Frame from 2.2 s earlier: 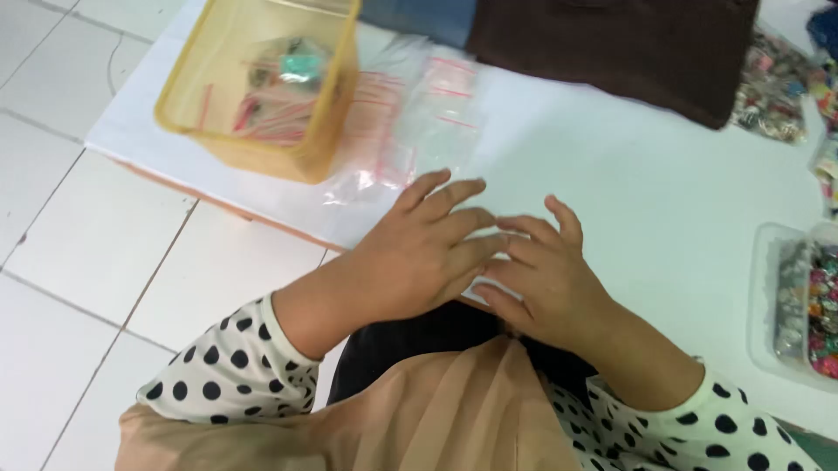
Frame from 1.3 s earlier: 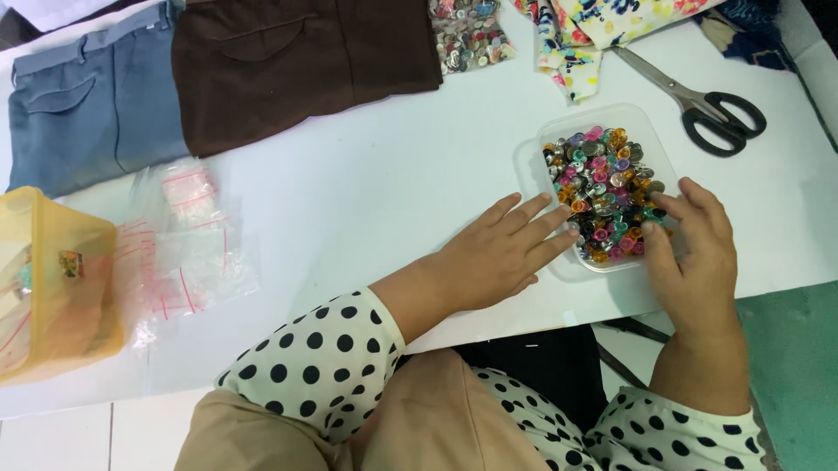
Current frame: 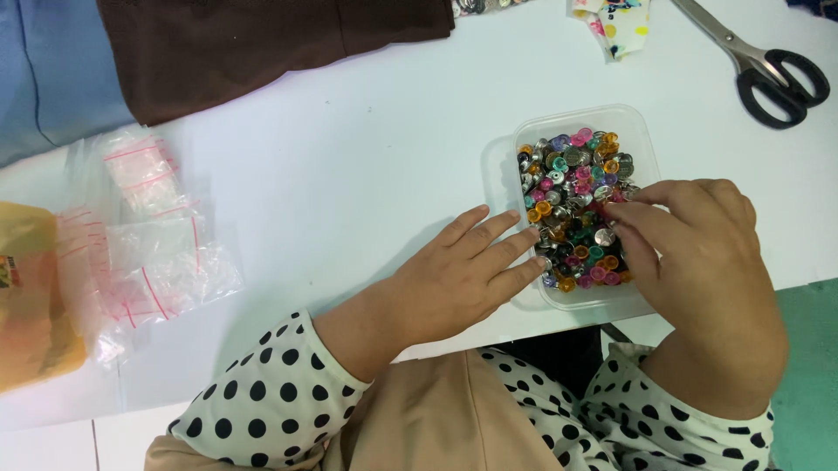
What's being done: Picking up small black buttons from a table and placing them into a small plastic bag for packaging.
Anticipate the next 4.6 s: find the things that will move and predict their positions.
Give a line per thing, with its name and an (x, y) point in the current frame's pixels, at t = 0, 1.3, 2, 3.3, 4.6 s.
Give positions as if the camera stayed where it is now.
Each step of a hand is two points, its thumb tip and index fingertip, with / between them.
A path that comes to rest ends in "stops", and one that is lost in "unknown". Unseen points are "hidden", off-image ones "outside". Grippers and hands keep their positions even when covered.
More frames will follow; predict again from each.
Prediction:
left hand: (510, 276)/(538, 262) (511, 275)/(541, 263) (487, 332)/(486, 315) (409, 277)/(411, 250) (555, 235)/(556, 248)
right hand: (623, 220)/(613, 201) (575, 237)/(566, 230) (492, 328)/(485, 328) (510, 302)/(510, 299) (602, 242)/(593, 229)

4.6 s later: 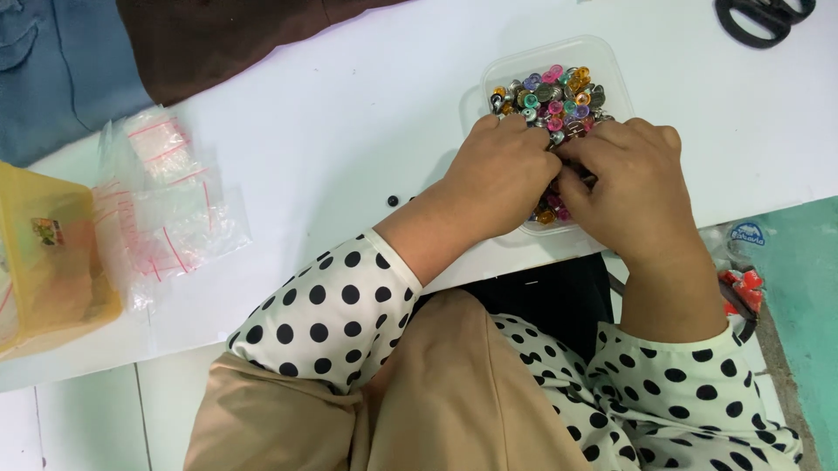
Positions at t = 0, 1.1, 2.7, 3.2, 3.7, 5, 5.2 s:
small black button: hidden (402, 206) (377, 208) stops
small black button: hidden hidden hidden hidden hidden (335, 179) (337, 199)
small black button: hidden hidden hidden hidden hidden (414, 244) (374, 221)
left hand: (531, 173)/(533, 186) (353, 218)/(358, 222) (377, 222)/(370, 207) (441, 235)/(437, 222) (512, 176)/(509, 191) (328, 187)/(331, 180) (329, 203)/(326, 203)
right hand: (572, 171)/(563, 159) (386, 228)/(383, 221) (491, 444)/(542, 455) unknown

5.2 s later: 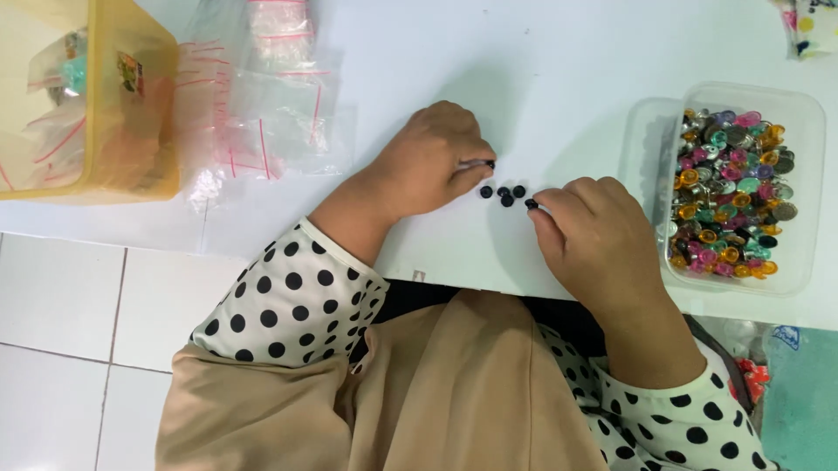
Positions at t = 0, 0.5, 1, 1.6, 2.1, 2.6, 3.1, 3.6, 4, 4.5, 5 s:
small black button: hidden hidden hidden hidden hidden (496, 213) (480, 199) stops
left hand: (487, 166)/(485, 165) (487, 177)/(484, 171) (500, 166)/(508, 156) (694, 231)/(692, 227) (672, 220)/(675, 236) (513, 215)/(512, 207) (470, 193)/(464, 194) (484, 206)/(486, 187) (533, 255)/(538, 238) (571, 271)/(579, 256) (623, 285)/(648, 269)
right hand: (542, 205)/(544, 202) (524, 203)/(532, 195) (591, 250)/(597, 239) (786, 249)/(790, 230) (782, 246)/(783, 227) unknown

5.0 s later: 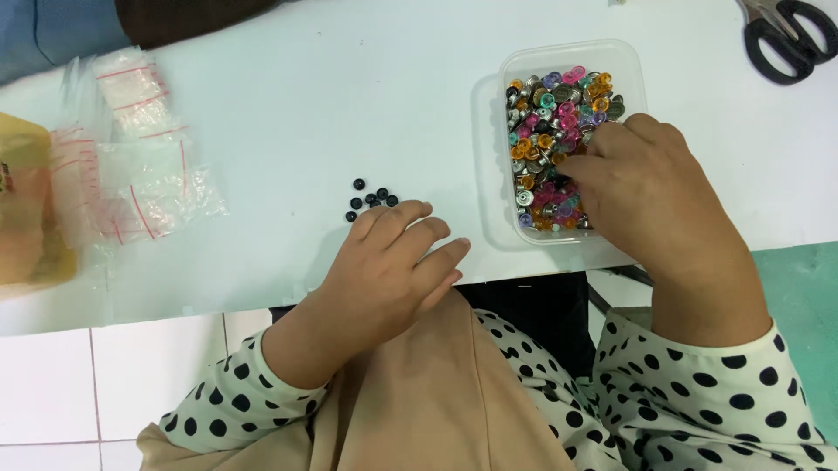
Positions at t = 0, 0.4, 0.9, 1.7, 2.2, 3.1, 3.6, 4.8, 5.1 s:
small black button: (385, 216) (385, 216) (385, 216) (385, 216) (385, 216) (385, 216) (385, 216) (385, 216) (373, 199)
small black button: hidden hidden hidden hidden hidden (370, 188) (336, 192) (334, 200) (333, 202)
small black button: hidden hidden hidden hidden hidden (590, 150) (363, 219) (367, 199) (368, 195)
left hand: (456, 263)/(459, 245) (516, 189)/(518, 204) (562, 160)/(556, 178) (578, 156)/(565, 170) (572, 146)/(561, 160) (353, 203)/(351, 189) (310, 197)/(312, 199) (342, 237)/(333, 194) (345, 250)/(334, 213)
right hand: (590, 174)/(566, 171) (586, 169)/(574, 163) (620, 154)/(612, 136) (611, 152)/(605, 139) (611, 150)/(607, 139) (591, 154)/(592, 138) (370, 218)/(356, 209) (359, 226)/(343, 177) (375, 203)/(357, 171)

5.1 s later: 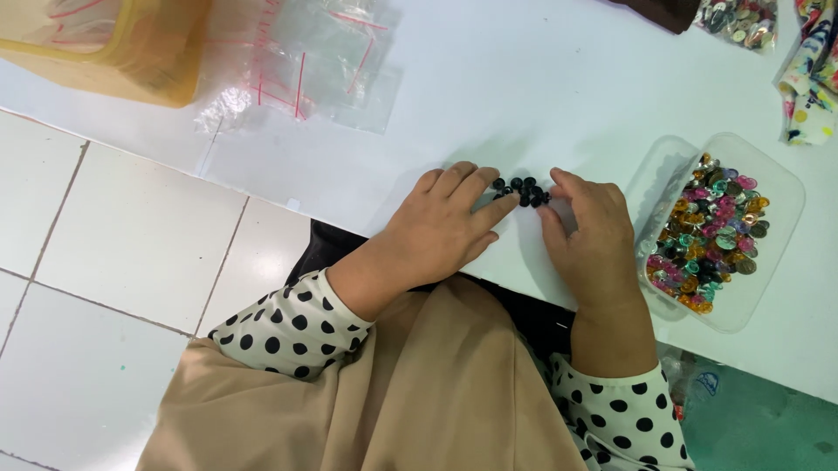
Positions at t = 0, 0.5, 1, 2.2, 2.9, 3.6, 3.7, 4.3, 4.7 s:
left hand: (493, 234)/(511, 198) (493, 230)/(502, 202) (499, 238)/(513, 204) (501, 242)/(514, 214) (493, 224)/(499, 200) (488, 220)/(501, 189) (490, 223)/(505, 191) (494, 227)/(510, 203) (443, 252)/(446, 219)
right hand: (543, 207)/(554, 173) (539, 200)/(544, 171) (560, 208)/(559, 179) (566, 199)/(558, 176) (561, 200)/(545, 170) (570, 200)/(550, 173) (575, 199)/(557, 172) (581, 195)/(560, 171) (567, 202)/(553, 185)

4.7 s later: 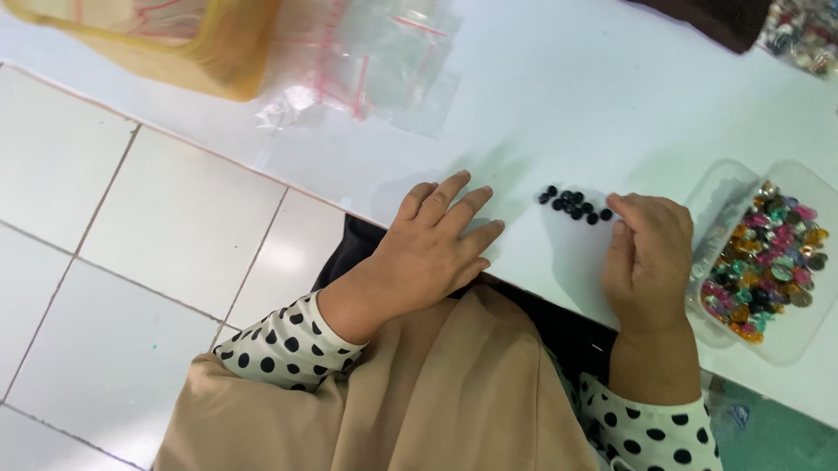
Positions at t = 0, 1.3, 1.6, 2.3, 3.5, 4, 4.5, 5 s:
small clear zip bag with red seal: hidden (483, 79) (648, 36) (620, 67) (639, 110) (634, 109) (638, 97) (607, 86)
left hand: (487, 258)/(495, 225) (516, 162)/(483, 32) (684, 85)/(681, 9) (656, 111)/(652, 48) (613, 166)/(650, 73) (620, 153)/(651, 79) (627, 124)/(652, 69) (601, 119)/(619, 64)
right hand: (623, 217)/(609, 199) (524, 134)/(517, 132) (657, 94)/(651, 100) (652, 104)/(680, 62) (612, 148)/(713, 72) (622, 140)/(718, 74) (625, 130)/(706, 63) (602, 227)/(604, 209)

